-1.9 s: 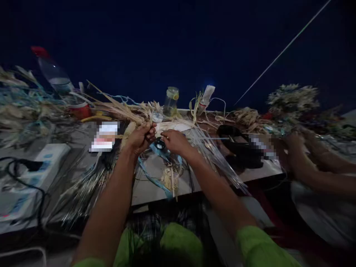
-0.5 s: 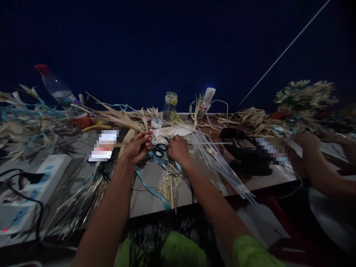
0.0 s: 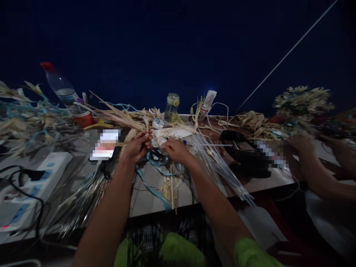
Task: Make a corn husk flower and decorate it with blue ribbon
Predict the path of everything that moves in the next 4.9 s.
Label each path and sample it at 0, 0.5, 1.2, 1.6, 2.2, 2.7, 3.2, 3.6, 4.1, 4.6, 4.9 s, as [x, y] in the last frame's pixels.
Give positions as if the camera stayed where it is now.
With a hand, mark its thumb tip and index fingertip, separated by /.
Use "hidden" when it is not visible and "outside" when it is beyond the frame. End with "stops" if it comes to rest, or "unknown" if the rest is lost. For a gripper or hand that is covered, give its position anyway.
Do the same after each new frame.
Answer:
corn husk flower on a stem: [147, 128] [146, 128] [145, 129] [157, 137] [159, 135] [161, 135] [163, 135] [161, 134] [160, 133] stops
pale corn husk strip: hidden [157, 134] [158, 120] [167, 128] [167, 132] [170, 135] stops
left hand: [150, 136]/[151, 132] [150, 136]/[150, 133] [148, 134]/[147, 134] [163, 141]/[161, 141] [165, 140]/[159, 141] [166, 141]/[162, 145] [168, 141]/[164, 145] [167, 138]/[163, 143] [165, 139]/[161, 144] [165, 139]/[160, 144] [160, 135]/[161, 139]
right hand: [163, 147]/[161, 148] [159, 131]/[160, 129] [157, 121]/[159, 123] [164, 129]/[168, 132] [164, 137]/[165, 138] [170, 137]/[173, 137] [169, 136]/[171, 139] [170, 137]/[173, 135] [175, 133]/[177, 137] [179, 132]/[178, 131] [178, 133]/[180, 130]

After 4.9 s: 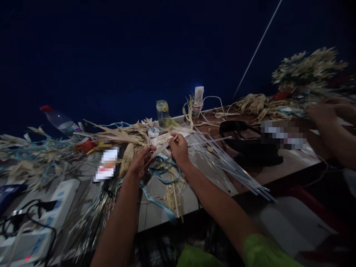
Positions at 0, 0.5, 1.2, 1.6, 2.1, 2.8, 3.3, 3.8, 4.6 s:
corn husk flower on a stem: [149, 144] [149, 145] [146, 144] [145, 144] [141, 144] [140, 143] [141, 143] stops
black-handled scissors: [160, 162] [160, 162] [160, 162] [160, 162] [160, 162] [166, 156] [171, 152] [171, 152] [170, 156]
pale corn husk strip: [161, 145] [161, 141] [156, 148] [155, 147] [152, 147] [151, 147] [155, 149] stops
left hand: [150, 146]/[154, 149] [157, 148]/[153, 151] [153, 148]/[151, 152] [151, 147]/[148, 151] stops
right hand: [169, 139]/[171, 135] [170, 138]/[171, 135] [172, 157]/[169, 160] [167, 163]/[163, 150] [161, 159]/[154, 158] [158, 166]/[157, 161] [165, 152]/[163, 146] [168, 157]/[165, 150] [170, 160]/[163, 153]

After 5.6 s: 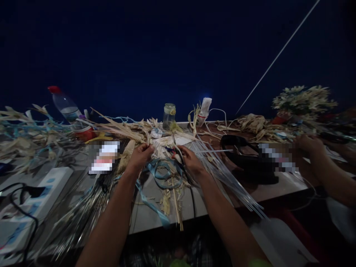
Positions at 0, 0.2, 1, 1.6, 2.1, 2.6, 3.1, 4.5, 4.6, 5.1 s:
corn husk flower on a stem: [149, 141] [147, 141] [163, 152] [164, 152] [147, 143] [149, 142] [151, 143] [132, 141] [133, 141] [137, 141]
black-handled scissors: [178, 152] [174, 152] [178, 148] [174, 151] [175, 151] [169, 154] [167, 155] [172, 161] [167, 164] [169, 160]
pale corn husk strip: [159, 151] [159, 151] [171, 156] [169, 159] [157, 152] [160, 152] [161, 153] [145, 142] [146, 142] [151, 142]
left hand: [156, 147]/[152, 150] [156, 146]/[151, 149] [167, 157]/[164, 158] [170, 159]/[167, 160] [156, 147]/[153, 150] [160, 149]/[155, 150] [159, 151]/[156, 151] [141, 143]/[135, 144] [141, 142]/[135, 143] [147, 144]/[141, 145]
right hand: [175, 157]/[172, 149] [173, 159]/[169, 152] [172, 154]/[174, 146] [169, 158]/[169, 150] [172, 156]/[171, 149] [168, 159]/[168, 150] [166, 162]/[166, 151] [171, 170]/[168, 160] [169, 172]/[164, 164] [170, 165]/[166, 161]

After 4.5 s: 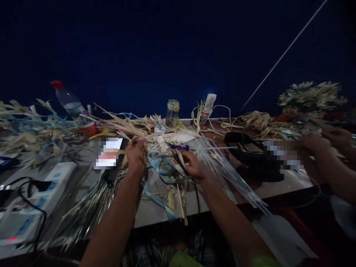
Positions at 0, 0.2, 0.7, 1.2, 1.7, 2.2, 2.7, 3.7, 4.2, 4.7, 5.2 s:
corn husk flower on a stem: [136, 136] [137, 136] [142, 136] [144, 136] [144, 135] [143, 136] [160, 138] [148, 134] stops
black-handled scissors: [177, 157] [172, 159] [173, 156] [175, 155] [175, 153] [175, 153] [182, 145] [175, 154] [173, 156] stops
pale corn husk strip: [149, 138] [150, 138] [156, 138] [159, 139] [159, 139] [158, 140] [171, 149] [162, 141] stops
left hand: [145, 138]/[139, 139] [145, 138]/[140, 139] [151, 139]/[145, 140] [155, 140]/[149, 141] [156, 141]/[151, 141] [155, 141]/[150, 141] [169, 149]/[165, 144] [158, 140]/[154, 143] stops
right hand: [175, 165]/[172, 156] [173, 168]/[169, 160] [174, 161]/[171, 157] [175, 159]/[171, 154] [176, 159]/[171, 154] [176, 157]/[172, 153] [175, 151]/[177, 143] [174, 161]/[172, 153] [173, 164]/[172, 157] [172, 165]/[170, 158] [172, 166]/[169, 159]

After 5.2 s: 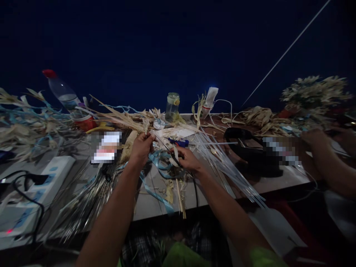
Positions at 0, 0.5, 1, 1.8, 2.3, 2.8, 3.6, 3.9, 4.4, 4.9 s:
corn husk flower on a stem: [146, 127] [145, 126] [146, 126] [145, 126] [146, 127] [149, 128] [149, 128] [153, 131] [165, 141] [153, 131]
black-handled scissors: [171, 151] [170, 151] [170, 151] [169, 151] [169, 151] [170, 151] [175, 150] [184, 142] [179, 142] [185, 142]
pale corn husk strip: [160, 138] [160, 138] [160, 138] [160, 138] [160, 138] [162, 139] [162, 139] [164, 141] [172, 148] [163, 139]
left hand: [157, 135]/[152, 138] [156, 136]/[152, 138] [156, 136]/[152, 138] [156, 135]/[151, 138] [153, 134]/[152, 138] [156, 135]/[155, 140] [157, 135]/[155, 140] [160, 137]/[159, 144] [170, 151]/[168, 155] [161, 138]/[158, 143]
right hand: [171, 161]/[168, 154] [172, 161]/[168, 153] [172, 161]/[167, 153] [173, 159]/[167, 152] [175, 159]/[168, 151] [174, 158]/[168, 150] [176, 155]/[171, 148] [178, 149]/[178, 140] [174, 150]/[177, 141] [182, 147]/[180, 139]

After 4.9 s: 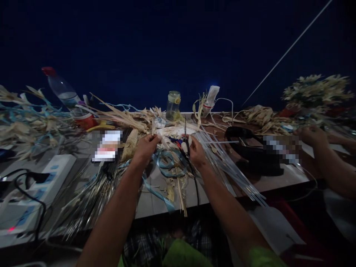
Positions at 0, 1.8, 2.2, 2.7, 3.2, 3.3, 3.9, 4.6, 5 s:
corn husk flower on a stem: [154, 129] [145, 125] stops
black-handled scissors: [186, 140] [170, 150] [170, 150] [171, 151] stops
left hand: [162, 137]/[159, 141] [154, 132]/[152, 136] [155, 132]/[152, 135] [153, 132]/[152, 135] stops
right hand: [183, 145]/[181, 138] [173, 159]/[169, 152] [174, 159]/[169, 151] [175, 157]/[169, 152] [176, 160]/[170, 154] stops

